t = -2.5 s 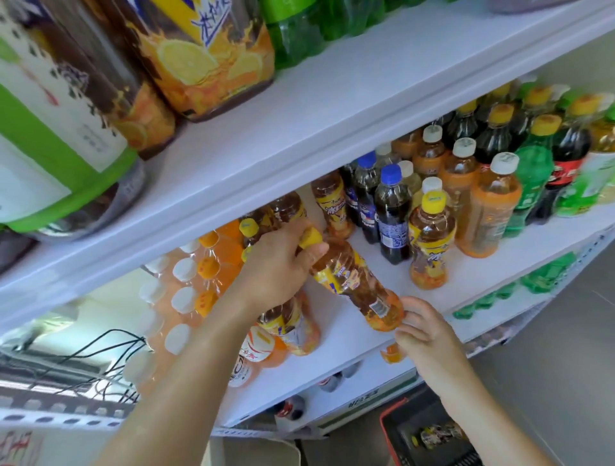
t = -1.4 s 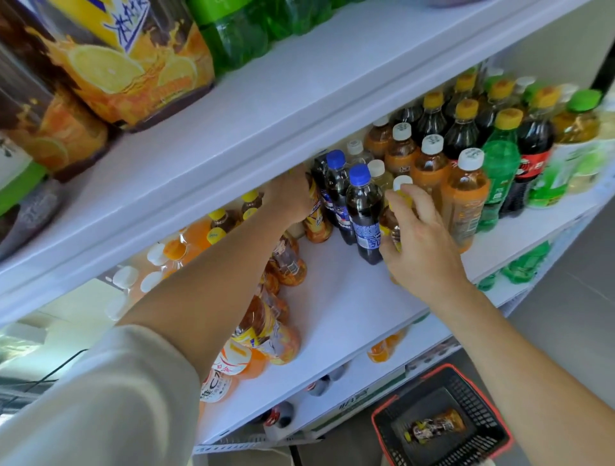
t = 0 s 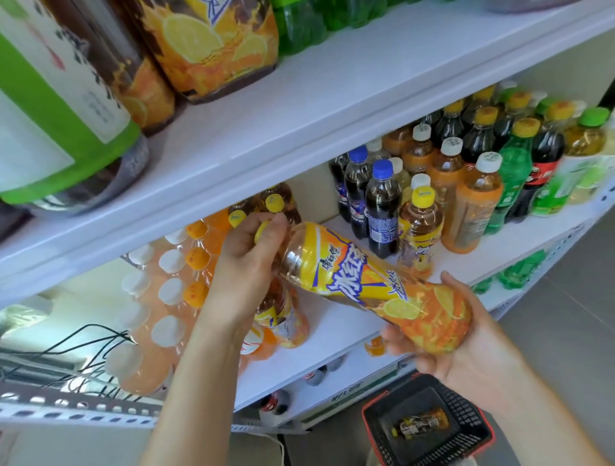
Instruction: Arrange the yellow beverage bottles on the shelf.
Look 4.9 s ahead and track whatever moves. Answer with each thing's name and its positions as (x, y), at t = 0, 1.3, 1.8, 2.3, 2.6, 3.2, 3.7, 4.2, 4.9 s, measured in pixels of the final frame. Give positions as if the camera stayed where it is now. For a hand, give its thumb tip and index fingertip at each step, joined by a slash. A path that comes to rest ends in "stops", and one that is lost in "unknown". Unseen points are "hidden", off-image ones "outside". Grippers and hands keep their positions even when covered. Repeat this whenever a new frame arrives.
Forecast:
yellow-capped iced tea bottle: (365, 283) (333, 279) (321, 271) (334, 288) (333, 291) (297, 257) (304, 263) (298, 246) (298, 246)
yellow-capped iced tea bottle: (420, 233) (420, 233) (420, 233) (420, 233) (420, 233) (420, 233) (421, 235) (418, 248) (354, 294)
left hand: (283, 214)/(295, 229) (254, 214)/(271, 218) (254, 205)/(264, 226) (271, 246)/(281, 236) (297, 243)/(292, 237) (299, 226)/(287, 215) (304, 227)/(284, 211) (338, 262)/(343, 249) (366, 258)/(369, 256)
right hand: (433, 274)/(381, 299) (408, 278)/(362, 304) (372, 327)/(376, 275) (369, 344)/(367, 285) (359, 351)/(366, 299) (373, 295)/(369, 268) (406, 229)/(438, 183) (391, 258)/(425, 212) (403, 294)/(372, 271)

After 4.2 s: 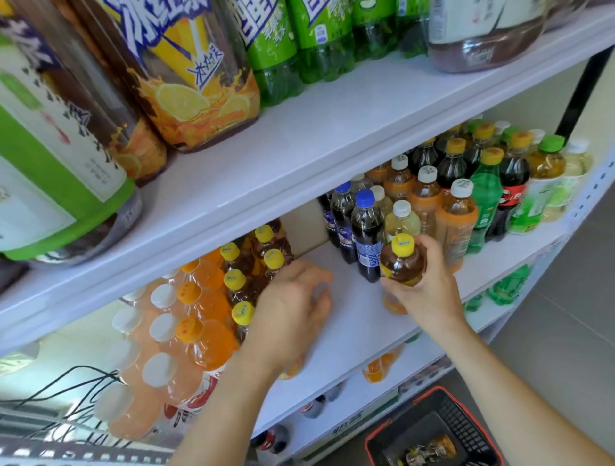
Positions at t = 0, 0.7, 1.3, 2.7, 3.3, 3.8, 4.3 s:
yellow-capped iced tea bottle: (402, 272) (339, 324) (369, 313) (400, 332) (377, 345) (387, 358) (336, 324)
left hand: (326, 290)/(331, 277) (349, 287)/(354, 283) (365, 263)/(328, 243) (343, 286)/(334, 266) (295, 265)/(303, 268) (335, 298)/(333, 301) (250, 314)/(241, 293)
right hand: (378, 282)/(406, 238) (386, 320)/(358, 297) (387, 377)/(395, 336) (451, 360)/(414, 322) (407, 396)/(388, 337) (377, 401)/(360, 327) (328, 356)/(324, 300)

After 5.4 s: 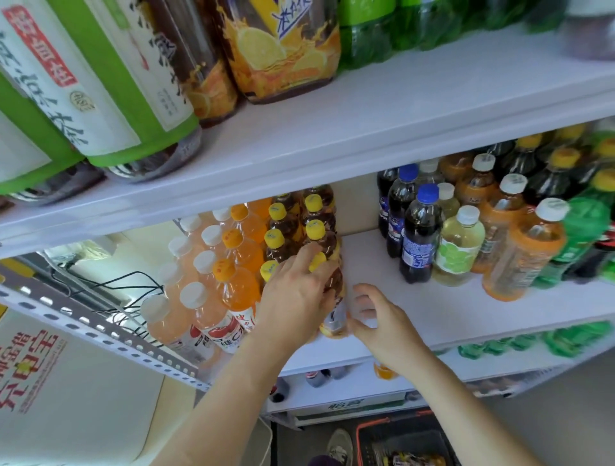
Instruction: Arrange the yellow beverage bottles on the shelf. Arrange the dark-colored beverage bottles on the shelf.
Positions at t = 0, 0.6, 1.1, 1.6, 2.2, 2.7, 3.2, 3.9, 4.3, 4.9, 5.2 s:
blue-capped Pepsi bottle: (421, 235) (422, 245) (439, 314) (463, 343) (456, 343) (443, 338) (473, 359) (461, 358) (441, 341) (436, 315) (430, 311)
left hand: (323, 295)/(327, 269) (440, 219)/(436, 179) (434, 247)/(417, 252) (426, 220)/(422, 230) (506, 323)/(472, 293) (473, 279)/(444, 271) (522, 309)/(485, 280) (447, 267)/(471, 258) (430, 239)/(425, 247) (395, 207)/(398, 234) (405, 209)/(393, 232)
right hand: (343, 321)/(347, 291) (494, 346)/(480, 352) (505, 338)/(481, 323) (518, 361)/(456, 355) (539, 370)/(467, 351) (478, 418)/(470, 369) (524, 403)/(430, 406) (537, 394)/(438, 402) (479, 415)/(457, 361) (443, 396)/(486, 335) (440, 400)/(451, 336)

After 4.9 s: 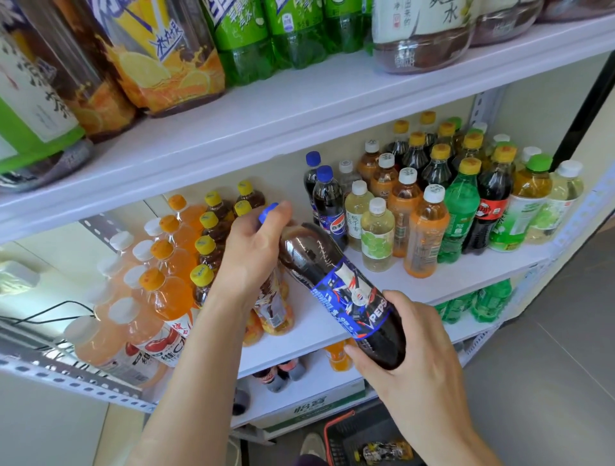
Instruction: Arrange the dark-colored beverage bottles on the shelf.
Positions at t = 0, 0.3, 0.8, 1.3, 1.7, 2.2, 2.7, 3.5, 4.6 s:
blue-capped Pepsi bottle: (339, 288) (333, 283) (328, 286) (293, 222) (287, 215) (288, 216) (289, 207) (293, 199) (293, 199)
blue-capped Pepsi bottle: (331, 207) (331, 207) (331, 207) (331, 207) (325, 197) (325, 208) (363, 252) (373, 294) (398, 291)
left hand: (289, 199)/(300, 223) (296, 199)/(296, 221) (316, 246)/(301, 244) (293, 196)/(276, 196) (282, 184)/(270, 190) (285, 192)/(270, 181) (290, 206)/(292, 189) (370, 274)/(388, 282) (353, 254)/(389, 268)
right hand: (347, 355)/(376, 297) (342, 357)/(352, 304) (330, 346)/(345, 302) (343, 257)/(348, 222) (332, 211)/(336, 173) (317, 201)/(319, 178) (352, 252)/(353, 219) (410, 328)/(353, 352) (422, 323)/(381, 333)

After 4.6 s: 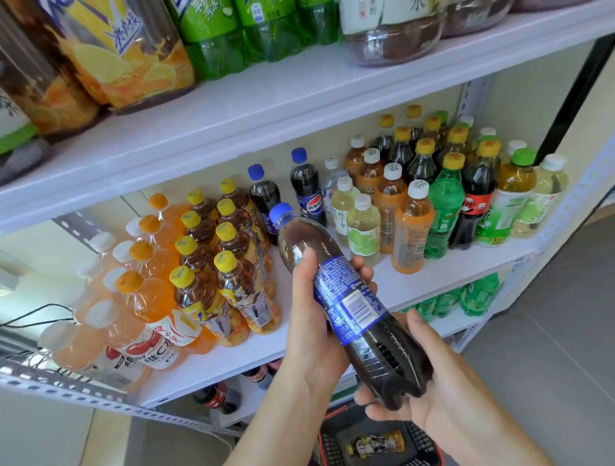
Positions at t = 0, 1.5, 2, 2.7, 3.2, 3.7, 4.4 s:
blue-capped Pepsi bottle: (266, 202) (266, 202) (266, 202) (266, 202) (266, 202) (263, 200) (266, 182)
blue-capped Pepsi bottle: (346, 303) (342, 290) (344, 286) (323, 299) (322, 281) (288, 233) (273, 218)
left hand: (328, 255)/(368, 267) (323, 233)/(316, 215) (336, 248)/(317, 214) (313, 247)/(304, 248) (269, 192)/(277, 190) (265, 184)/(258, 175) (271, 207)/(260, 186)
right hand: (399, 324)/(359, 334) (353, 361)/(369, 320) (365, 351)/(360, 309) (334, 362)/(341, 311) (312, 306)/(327, 265) (282, 258)/(295, 222) (280, 244)/(286, 215)

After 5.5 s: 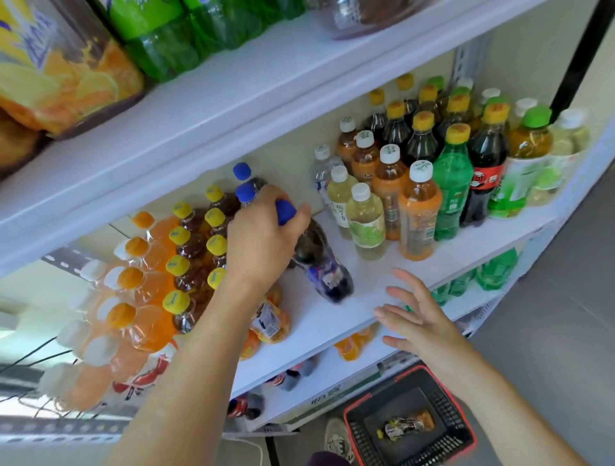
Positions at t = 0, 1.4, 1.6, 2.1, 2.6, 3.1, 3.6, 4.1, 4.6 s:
blue-capped Pepsi bottle: (315, 254) (356, 297) (343, 302) (350, 310) (333, 315) (334, 326) (325, 326) (329, 329) (331, 331)
left hand: (306, 204)/(286, 206) (223, 228)/(254, 223) (212, 221)/(246, 239) (238, 259)/(253, 255) (224, 260)/(241, 272) (204, 262)/(229, 271) (214, 281)/(228, 276) (224, 294)/(232, 292) (232, 276)/(244, 303)
right hand: (374, 311)/(384, 267) (482, 287)/(402, 313) (423, 363)/(407, 281) (464, 301)/(400, 328) (426, 350)/(415, 298) (455, 310)/(389, 335) (433, 355)/(400, 316) (432, 316)/(403, 357) (411, 366)/(409, 311)

